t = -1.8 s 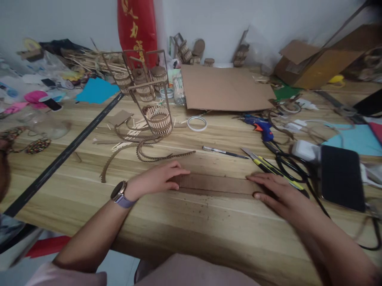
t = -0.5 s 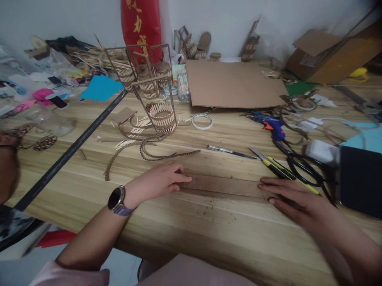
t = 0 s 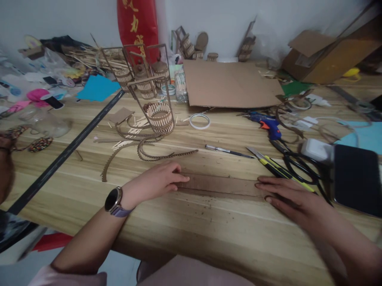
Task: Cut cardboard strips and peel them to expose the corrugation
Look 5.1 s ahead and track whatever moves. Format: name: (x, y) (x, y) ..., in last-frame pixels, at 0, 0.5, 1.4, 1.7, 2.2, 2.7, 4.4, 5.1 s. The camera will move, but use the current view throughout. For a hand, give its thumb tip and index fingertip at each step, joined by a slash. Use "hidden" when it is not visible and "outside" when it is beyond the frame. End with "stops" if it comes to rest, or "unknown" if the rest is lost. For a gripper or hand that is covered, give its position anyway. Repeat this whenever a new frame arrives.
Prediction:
narrow brown cardboard strip: (221, 184) (220, 184) (221, 185) (235, 185) (231, 186) (225, 185) (250, 188) (233, 190)
black and clear pen: (229, 151) (229, 151) (229, 151) (229, 151) (229, 151) (229, 151) (228, 150) (316, 214)
left hand: (174, 186)/(188, 182) (174, 185)/(186, 182) (185, 182)/(204, 189) (208, 186)/(229, 192) (200, 188)/(225, 187) (193, 186)/(217, 186) (217, 179)/(246, 189) (214, 181)/(245, 190)
right hand: (268, 197)/(254, 187) (267, 198)/(254, 187) (267, 197)/(254, 188) (267, 197)/(254, 188) (268, 197)/(254, 188) (268, 196)/(254, 188) (235, 151)/(232, 152) (294, 199)/(282, 199)

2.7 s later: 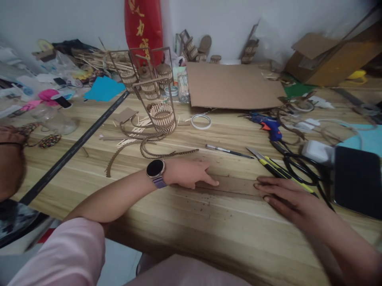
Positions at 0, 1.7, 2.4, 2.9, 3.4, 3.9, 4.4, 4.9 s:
narrow brown cardboard strip: (224, 184) (249, 187) (232, 189) (255, 188) (254, 187) (250, 186) stops
black and clear pen: (229, 151) (229, 150) (310, 211) (273, 219) (269, 217) (325, 221) (316, 223) (336, 225)
left hand: (193, 183)/(217, 185) (216, 178)/(245, 188) (213, 179)/(244, 189) (221, 184)/(245, 190) (229, 188)/(245, 191) (215, 180)/(246, 190) stops
right hand: (267, 196)/(253, 188) (236, 151)/(232, 152) (290, 197)/(279, 197) (236, 200)/(236, 202) (233, 199)/(233, 200) (291, 210)/(296, 215) (269, 203)/(273, 209) (297, 207)/(302, 214)

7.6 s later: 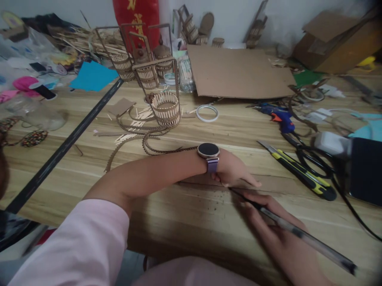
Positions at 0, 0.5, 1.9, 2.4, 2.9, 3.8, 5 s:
narrow brown cardboard strip: (239, 183) (238, 183) hidden (247, 180) (238, 167) (231, 159) (231, 159)
wider brown cardboard strip: hidden hidden hidden hidden (241, 184) (232, 180) (233, 181)
black and clear pen: (285, 225) (286, 232) (307, 168) (242, 133) stops
yellow and black utility knife: (298, 170) (298, 170) (298, 170) (294, 158) (308, 157) (328, 193) (347, 210)
right hand: (246, 207)/(242, 198) (241, 206)/(239, 203) (294, 164)/(294, 157) (271, 153)/(272, 148) (286, 161)/(296, 157) (279, 172)/(276, 170) (282, 179)/(273, 191)

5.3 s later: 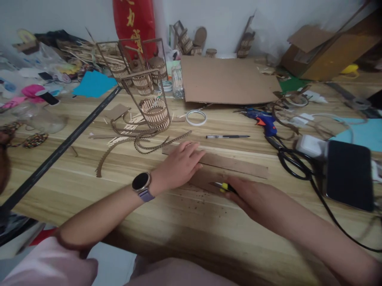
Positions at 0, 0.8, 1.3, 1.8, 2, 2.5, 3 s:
yellow and black utility knife: (228, 188) (216, 186) (210, 186) (205, 184) (206, 184) (210, 186) (212, 187)
left hand: (200, 163)/(204, 152) (209, 167)/(209, 151) stops
right hand: (228, 191)/(226, 190) (217, 189)/(217, 188) (224, 187)/(215, 188) (218, 188)/(212, 195) (227, 188)/(216, 193) (229, 187)/(218, 190) (233, 188)/(222, 190)

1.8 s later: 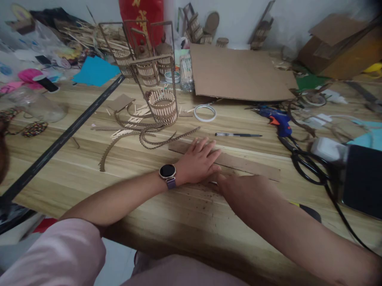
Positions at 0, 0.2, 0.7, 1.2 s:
right hand: (228, 189)/(221, 196) (237, 189)/(225, 193) (239, 189)/(226, 190) (243, 190)/(230, 190)

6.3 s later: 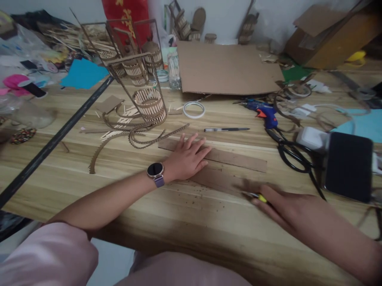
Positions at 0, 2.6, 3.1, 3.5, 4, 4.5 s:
wider brown cardboard strip: (214, 179) (212, 179) (212, 179) (213, 179) (225, 184) (205, 181)

